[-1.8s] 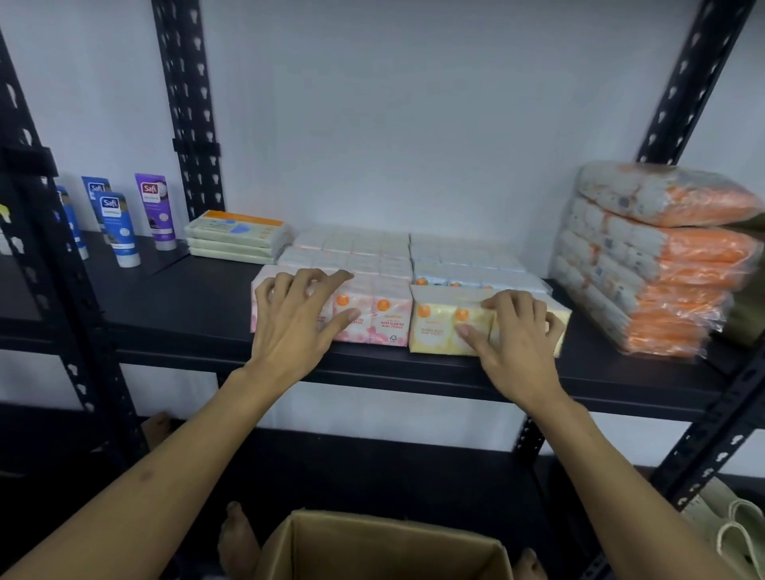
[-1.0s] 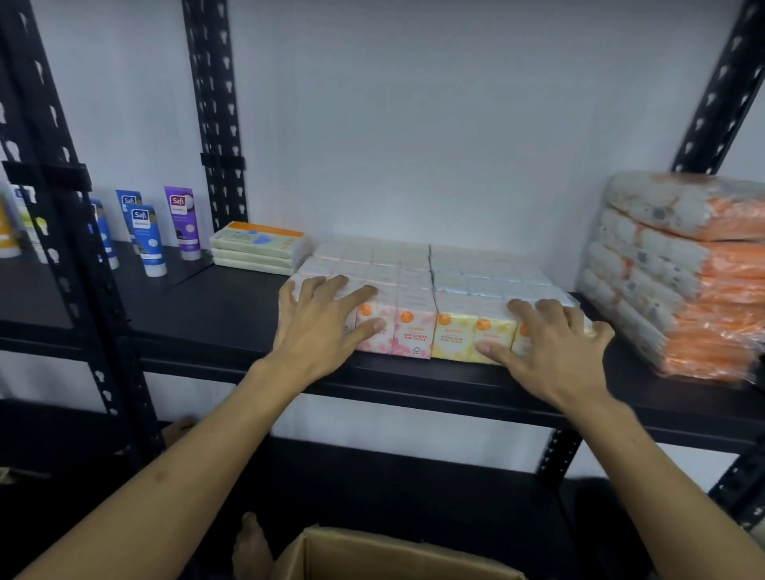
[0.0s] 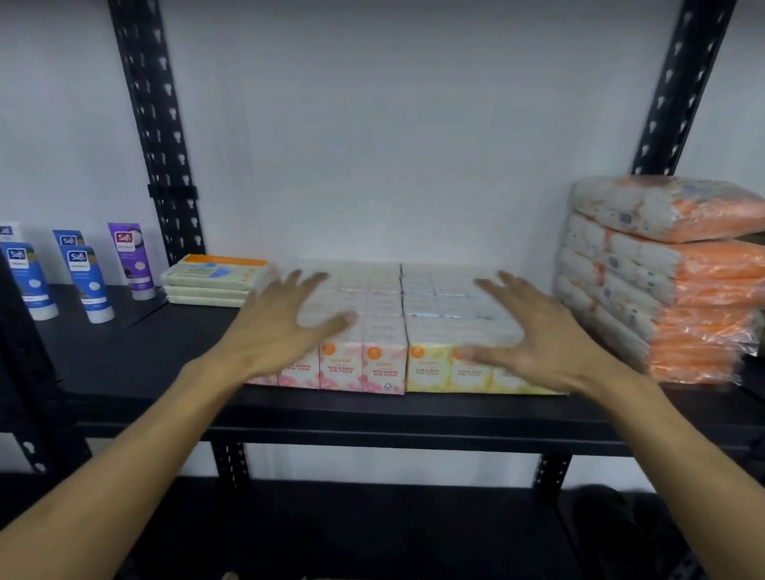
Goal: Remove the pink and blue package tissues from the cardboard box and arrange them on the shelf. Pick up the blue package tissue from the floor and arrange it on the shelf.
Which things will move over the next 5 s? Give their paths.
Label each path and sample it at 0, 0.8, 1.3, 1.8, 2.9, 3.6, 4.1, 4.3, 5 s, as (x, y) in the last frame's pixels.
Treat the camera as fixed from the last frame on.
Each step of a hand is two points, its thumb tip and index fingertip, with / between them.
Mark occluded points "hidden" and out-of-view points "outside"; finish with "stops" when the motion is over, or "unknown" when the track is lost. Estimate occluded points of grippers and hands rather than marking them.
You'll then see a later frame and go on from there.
left hand: (354, 309)/(327, 266) (391, 365)/(365, 301) (513, 443)/(493, 373) unknown
right hand: (462, 346)/(476, 274) (437, 381)/(443, 305) (621, 441)/(648, 366) unknown

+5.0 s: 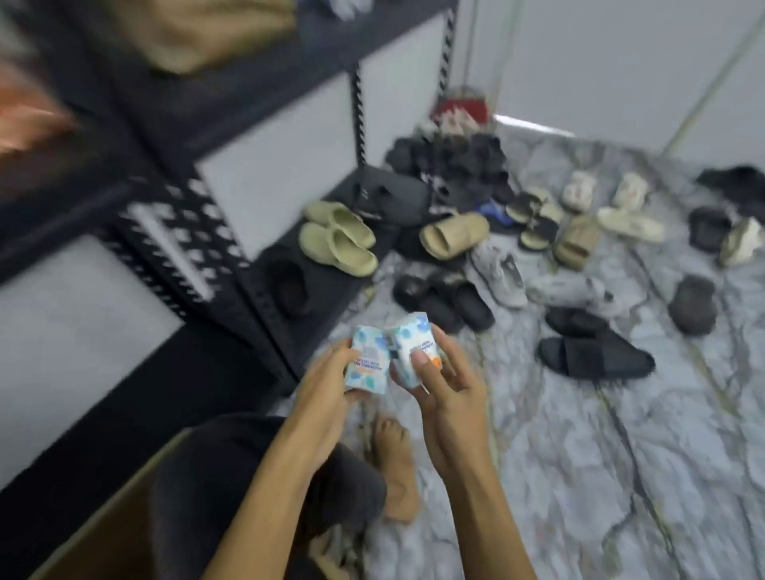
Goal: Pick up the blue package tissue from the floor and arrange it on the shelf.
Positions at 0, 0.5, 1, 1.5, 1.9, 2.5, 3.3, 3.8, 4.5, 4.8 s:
small blue tissue packet: (368, 360) outside outside hidden hidden hidden hidden hidden hidden hidden
small blue tissue packet: (415, 347) outside hidden hidden hidden hidden hidden hidden hidden hidden
left hand: (360, 355)/(377, 350) outside unknown
right hand: (416, 356)/(422, 331) outside unknown

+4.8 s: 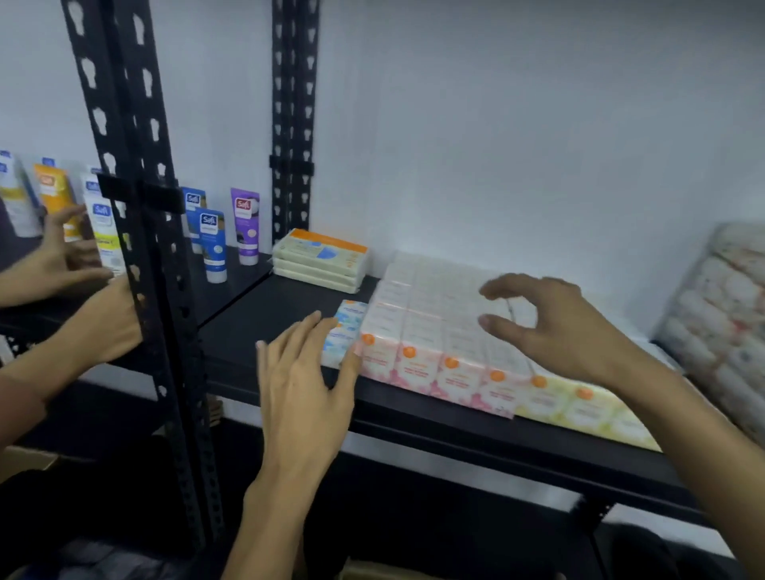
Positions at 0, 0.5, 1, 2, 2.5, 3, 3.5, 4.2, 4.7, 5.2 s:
small blue tissue packet: hidden hidden outside outside outside outside outside outside (471, 482) (333, 322)
small blue tissue packet: hidden hidden hidden outside outside outside outside outside (547, 503) (398, 298)
left hand: (359, 343)/(336, 316) outside unknown
right hand: (482, 314)/(480, 290) outside unknown

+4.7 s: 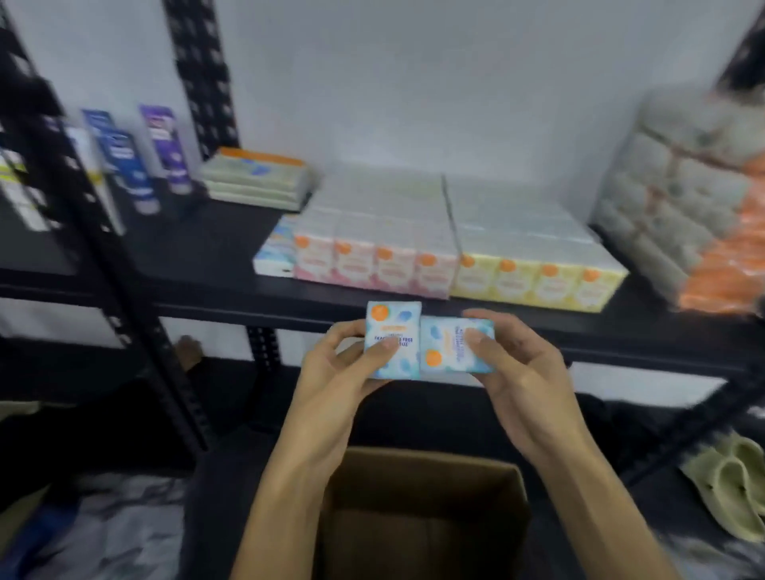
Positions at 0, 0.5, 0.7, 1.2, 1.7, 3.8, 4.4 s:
small blue tissue packet: (393, 340) (263, 227) (273, 237) (269, 234) (266, 232) (261, 225) (264, 237)
small blue tissue packet: (457, 346) (322, 193) (319, 196) (287, 201) (291, 217) (284, 204) hidden
left hand: (390, 347)/(384, 331) (262, 220)/(250, 226) (274, 224)/(265, 238) (269, 226)/(259, 222) (249, 218)/(269, 260) (235, 193)/(285, 226) (386, 137)/(372, 139)
right hand: (473, 336)/(463, 318) (327, 193)/(344, 184) (314, 188)/(315, 171) (276, 200)/(291, 179) (288, 216)/(286, 205) (266, 233)/(285, 182) (522, 225)/(541, 189)

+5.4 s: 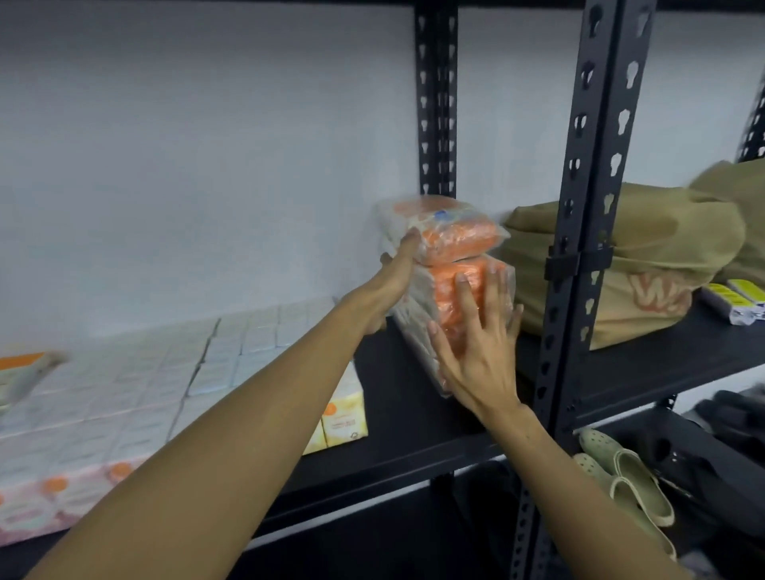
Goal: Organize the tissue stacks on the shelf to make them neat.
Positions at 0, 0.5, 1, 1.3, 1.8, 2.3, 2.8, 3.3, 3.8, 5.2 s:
left hand: (411, 227)/(391, 246) (430, 222)/(442, 259) (407, 227)/(447, 259) (408, 231)/(442, 256) (406, 207)/(412, 231) (422, 208)/(394, 221) (417, 202)/(408, 223) (411, 206)/(400, 236) (428, 204)/(423, 239) (113, 469)/(110, 394)

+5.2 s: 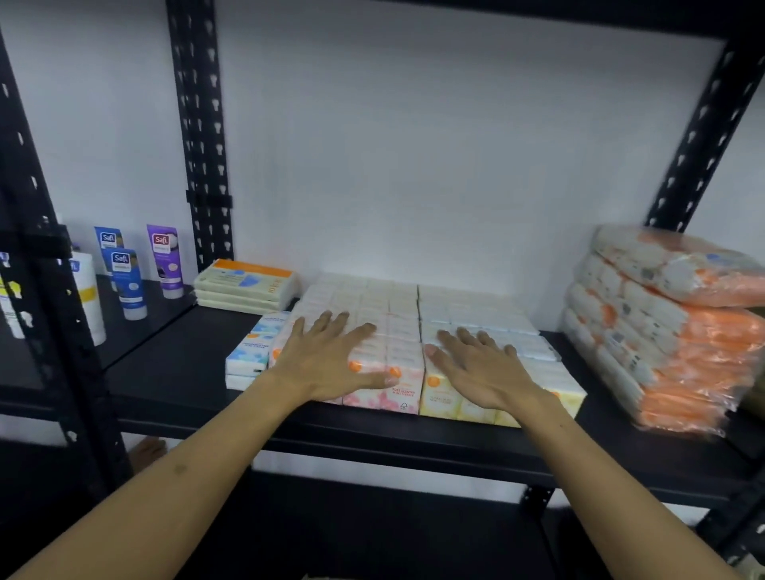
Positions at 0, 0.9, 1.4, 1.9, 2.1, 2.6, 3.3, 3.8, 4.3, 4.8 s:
left hand: (394, 378)/(373, 321) (391, 312)/(369, 299) (392, 298)/(377, 282) (393, 299)/(378, 284) (395, 300)/(378, 284) (406, 336)/(389, 309) (402, 322)/(389, 304) (371, 330)/(356, 308) (404, 396)/(382, 330) (396, 385)/(377, 323)
right hand: (433, 347)/(440, 330) (469, 314)/(476, 307) (463, 305)/(472, 295) (459, 304)/(460, 292) (460, 304)/(461, 294) (447, 335)/(450, 317) (455, 320)/(458, 310) (529, 354)/(522, 361) (446, 409)/(448, 336) (437, 397)/(439, 333)

